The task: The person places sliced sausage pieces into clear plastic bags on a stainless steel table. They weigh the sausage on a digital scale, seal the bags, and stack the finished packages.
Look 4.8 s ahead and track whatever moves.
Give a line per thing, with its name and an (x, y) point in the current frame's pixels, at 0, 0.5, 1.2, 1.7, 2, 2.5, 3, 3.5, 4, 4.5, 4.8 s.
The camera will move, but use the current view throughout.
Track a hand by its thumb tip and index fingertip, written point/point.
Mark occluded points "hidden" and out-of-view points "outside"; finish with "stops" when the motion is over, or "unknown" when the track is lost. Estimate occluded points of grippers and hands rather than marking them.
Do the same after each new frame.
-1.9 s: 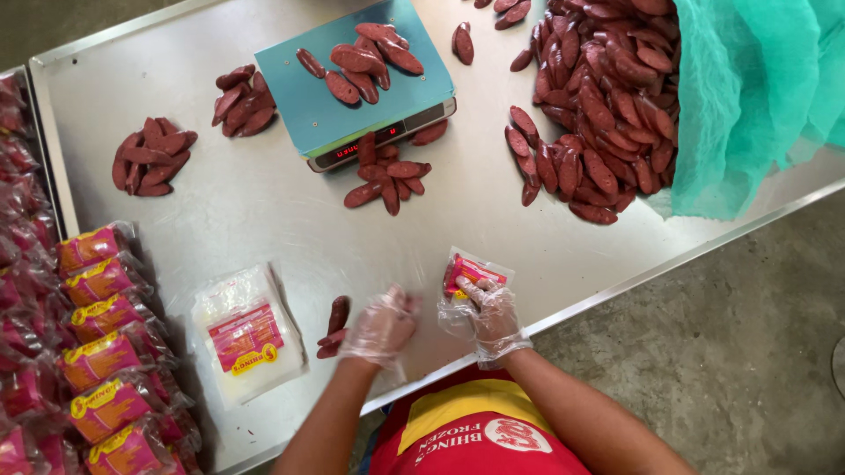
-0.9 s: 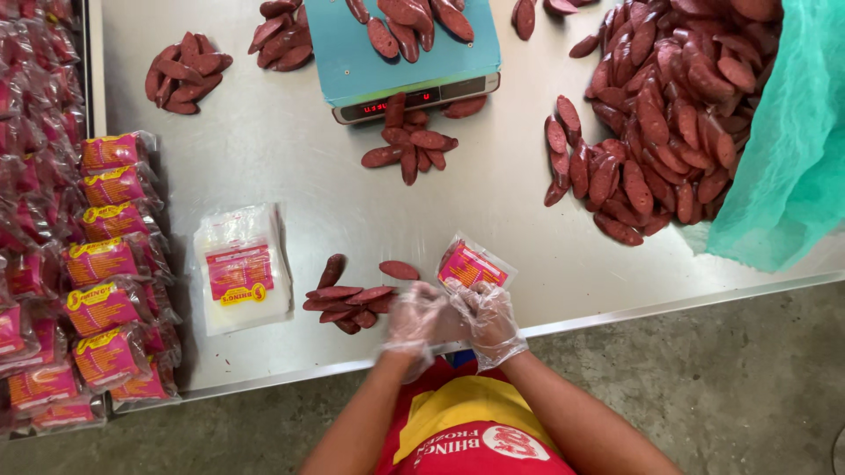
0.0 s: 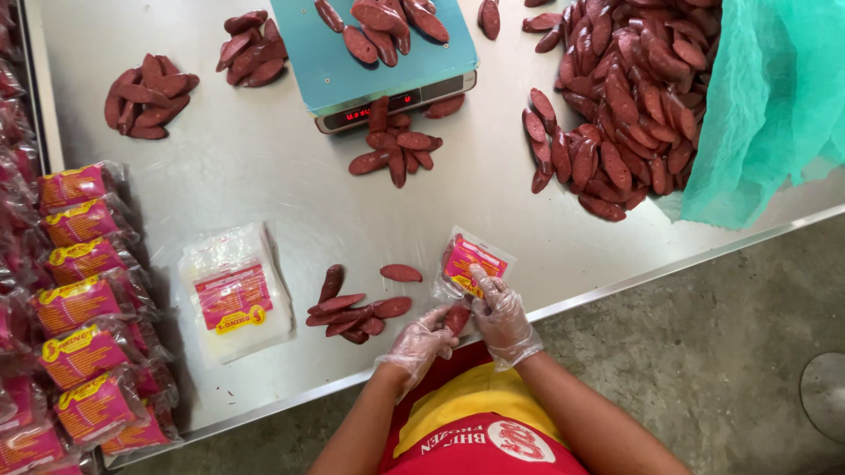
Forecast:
sausage slice: (392, 307) (392, 307) (433, 321) (461, 330) (467, 326) hidden hidden hidden hidden hidden hidden
sausage slice: (401, 273) (401, 273) (401, 273) (401, 273) (401, 273) (401, 273) (401, 273) (412, 276) (428, 318) hidden hidden
left hand: (449, 330)/(451, 311) (462, 304)/(467, 305) (391, 295)/(391, 270) (458, 334)/(454, 321) (458, 336)/(454, 338) (451, 301)/(446, 288) (434, 294)/(434, 293) (422, 291)/(422, 279) (421, 319)/(412, 314) (452, 287)/(450, 274) (358, 294)/(354, 286)
right hand: (479, 300)/(472, 266) (470, 316)/(453, 293) (487, 274)/(479, 269) (491, 274)/(479, 272) (466, 250)/(451, 242) (453, 289)/(435, 278) (465, 239)/(447, 242) (451, 308)/(448, 274) (465, 294)/(457, 276) (461, 299)/(458, 280) (458, 304)/(457, 278)

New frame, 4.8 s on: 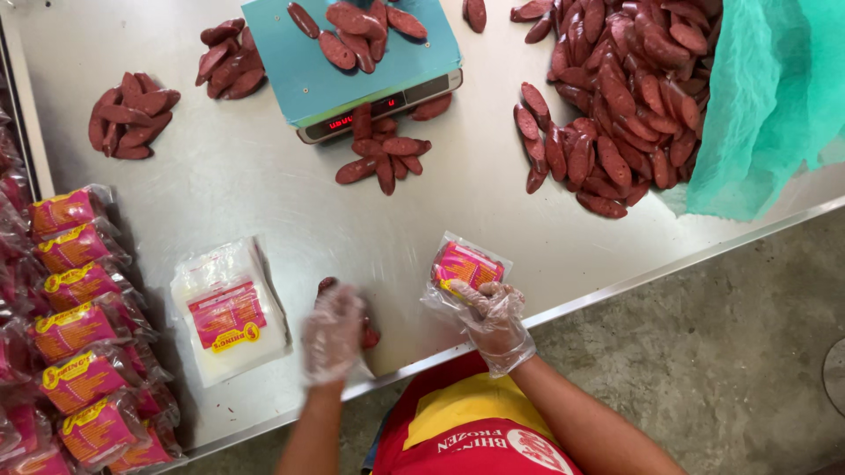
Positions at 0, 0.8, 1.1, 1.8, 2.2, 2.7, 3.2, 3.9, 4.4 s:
sausage slice: (326, 289) (432, 330) hidden hidden hidden hidden hidden hidden hidden
sausage slice: hidden (372, 331) (372, 331) (372, 331) (372, 331) (386, 340) (449, 307) hidden hidden
sausage slice: hidden (355, 334) (355, 334) (355, 334) (355, 334) (355, 334) (355, 334) (332, 347) (317, 356)
left hand: (356, 307)/(352, 299) (427, 335)/(409, 332) (439, 300)/(432, 297) (326, 321)/(328, 318) (389, 343)/(371, 316) (387, 351)/(381, 332) (446, 315)/(438, 321) (408, 328)/(401, 312) (321, 365)/(314, 353)
right hand: (459, 313)/(456, 288) (453, 297)/(445, 275) (455, 299)/(446, 274) (470, 300)/(456, 276) (485, 319)/(486, 273) (477, 317)/(487, 273) (474, 309)/(469, 290) (478, 309)/(472, 292) (468, 316)/(465, 283)

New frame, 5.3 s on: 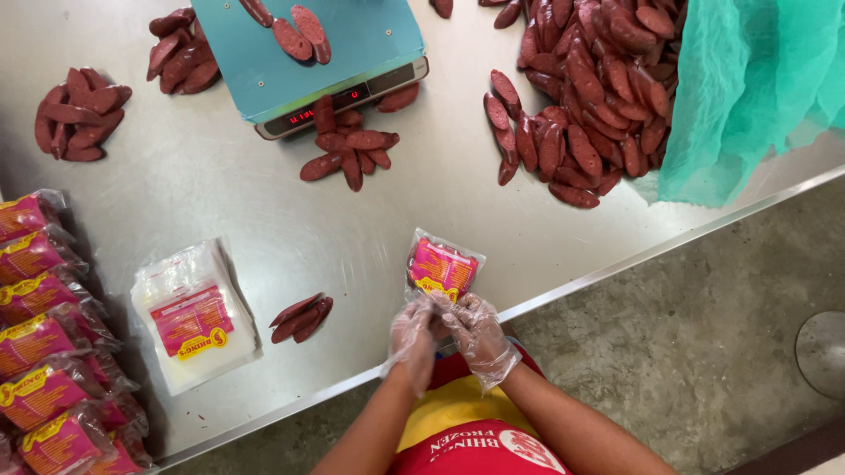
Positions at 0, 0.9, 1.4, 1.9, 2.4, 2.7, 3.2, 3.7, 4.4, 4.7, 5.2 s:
clear plastic bag with pink label: (442, 272) (438, 273) (445, 270) (446, 272) (441, 273) (443, 272) (440, 273) (436, 277) (440, 272) (442, 272) (416, 290)
sausage slice: (293, 325) (352, 320) hidden hidden hidden hidden hidden hidden hidden hidden hidden
sausage slice: (313, 321) (313, 321) (313, 321) (313, 321) (357, 326) (423, 324) hidden hidden hidden hidden hidden
sausage slice: (296, 310) (296, 310) (296, 310) (296, 310) (296, 310) (296, 310) (296, 310) (280, 300) (407, 324) hidden hidden
left hand: (431, 301)/(439, 298) (339, 339)/(343, 328) (436, 306)/(445, 301) (449, 305)/(454, 302) (353, 335)/(361, 314) (422, 333)/(429, 313) (450, 324)/(442, 307) (287, 307)/(283, 280) (411, 324)/(414, 301) (414, 292)/(418, 292) (408, 327)/(401, 299)
right hand: (445, 315)/(436, 297) (441, 317)/(434, 294) (443, 318)/(433, 298) (446, 322)/(434, 302) (438, 310)/(433, 288) (440, 312)/(432, 292) (438, 318)/(427, 300) (432, 320)/(428, 302) (418, 316)/(408, 293) (421, 317)/(409, 292) (439, 317)/(436, 293)

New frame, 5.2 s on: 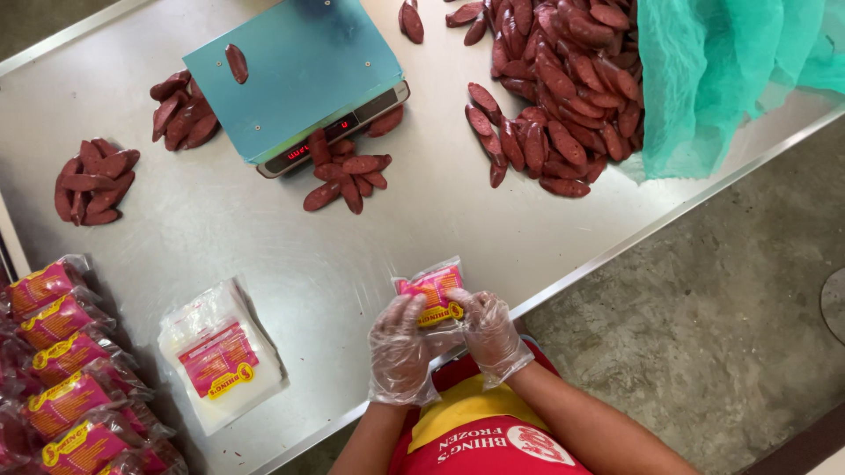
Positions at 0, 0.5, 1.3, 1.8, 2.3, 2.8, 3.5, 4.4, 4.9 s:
clear plastic bag with pink label: (433, 294) (436, 295) (458, 308) (478, 300) (502, 277) (582, 316) (532, 288) (497, 282) (510, 283)
left hand: (430, 330)/(421, 304) (442, 319)/(444, 300) (435, 329)/(437, 304) (479, 309)/(468, 306) (486, 278)/(491, 287) (588, 296)/(595, 289) (525, 268)/(522, 260) (470, 262)/(453, 265) (490, 284)/(484, 276)
right hand: (459, 318)/(453, 294) (465, 325)/(462, 321) (482, 311)/(476, 301) (490, 275)/(475, 281) (526, 249)/(485, 248) (576, 301)/(533, 308) (527, 258)/(524, 256) (502, 262)/(499, 258) (515, 298)/(496, 264)

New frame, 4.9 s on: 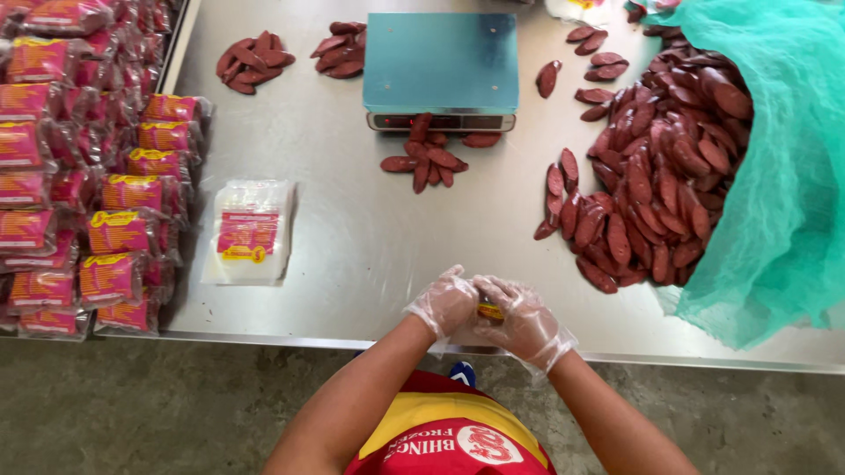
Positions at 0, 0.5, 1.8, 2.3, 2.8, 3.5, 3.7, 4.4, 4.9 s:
clear plastic bag with pink label: (487, 310) (438, 307) hidden hidden hidden hidden hidden hidden hidden
bunch of sausage slices: (424, 157) (424, 157) (424, 157) (424, 157) (444, 146) (447, 161) (440, 164) (436, 195) (413, 246)
left hand: (472, 304)/(472, 298) (420, 318)/(429, 310) (204, 167)/(218, 156) (429, 162)/(423, 141) (448, 149)/(457, 130) (441, 179)/(475, 151) (476, 182)/(492, 171) (465, 190)/(466, 187) (395, 224)/(419, 204)
right hand: (483, 319)/(482, 281) (446, 312)/(449, 292) (392, 328)/(392, 321) (475, 306)/(492, 283) (460, 302)/(463, 289) (462, 299)/(460, 289) (462, 301)/(461, 291) (469, 302)/(466, 295) (448, 270)/(470, 245)

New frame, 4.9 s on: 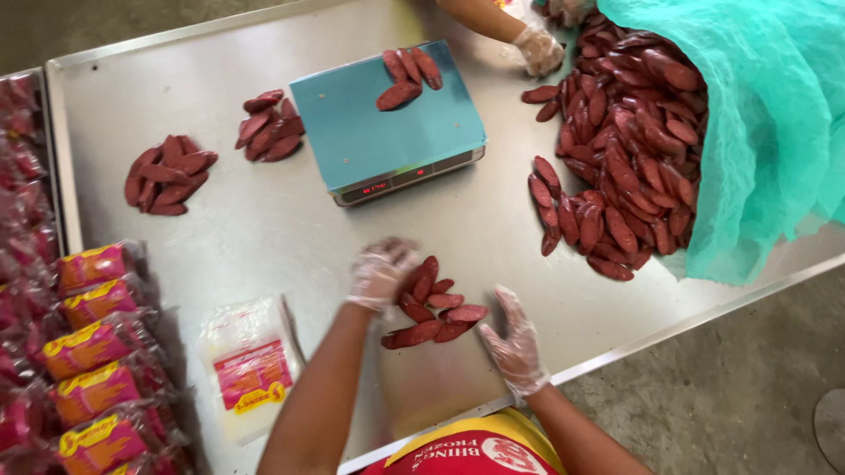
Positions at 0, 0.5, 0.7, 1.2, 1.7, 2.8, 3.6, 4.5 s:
clear plastic bag with pink label: (252, 371) (252, 371) (252, 371) (267, 383) (356, 369) (461, 342) (453, 283) (496, 336)
bunch of sausage slices: (430, 309) (409, 375) (403, 390) (401, 407) (401, 407) (401, 407) (401, 407) (383, 373)
left hand: (401, 293)/(417, 261) (340, 364)/(329, 348) (313, 394)/(303, 384) (267, 385)/(262, 387) (347, 358)/(352, 352) (460, 323)/(464, 325) (427, 291)/(436, 292) (367, 398)/(382, 377)
right hand: (485, 326)/(498, 292) (407, 349)/(401, 332) (396, 355)/(388, 342) (339, 416)/(316, 370) (356, 374)/(335, 334) (476, 331)/(459, 310) (481, 292)/(472, 284) (488, 359)/(471, 348)

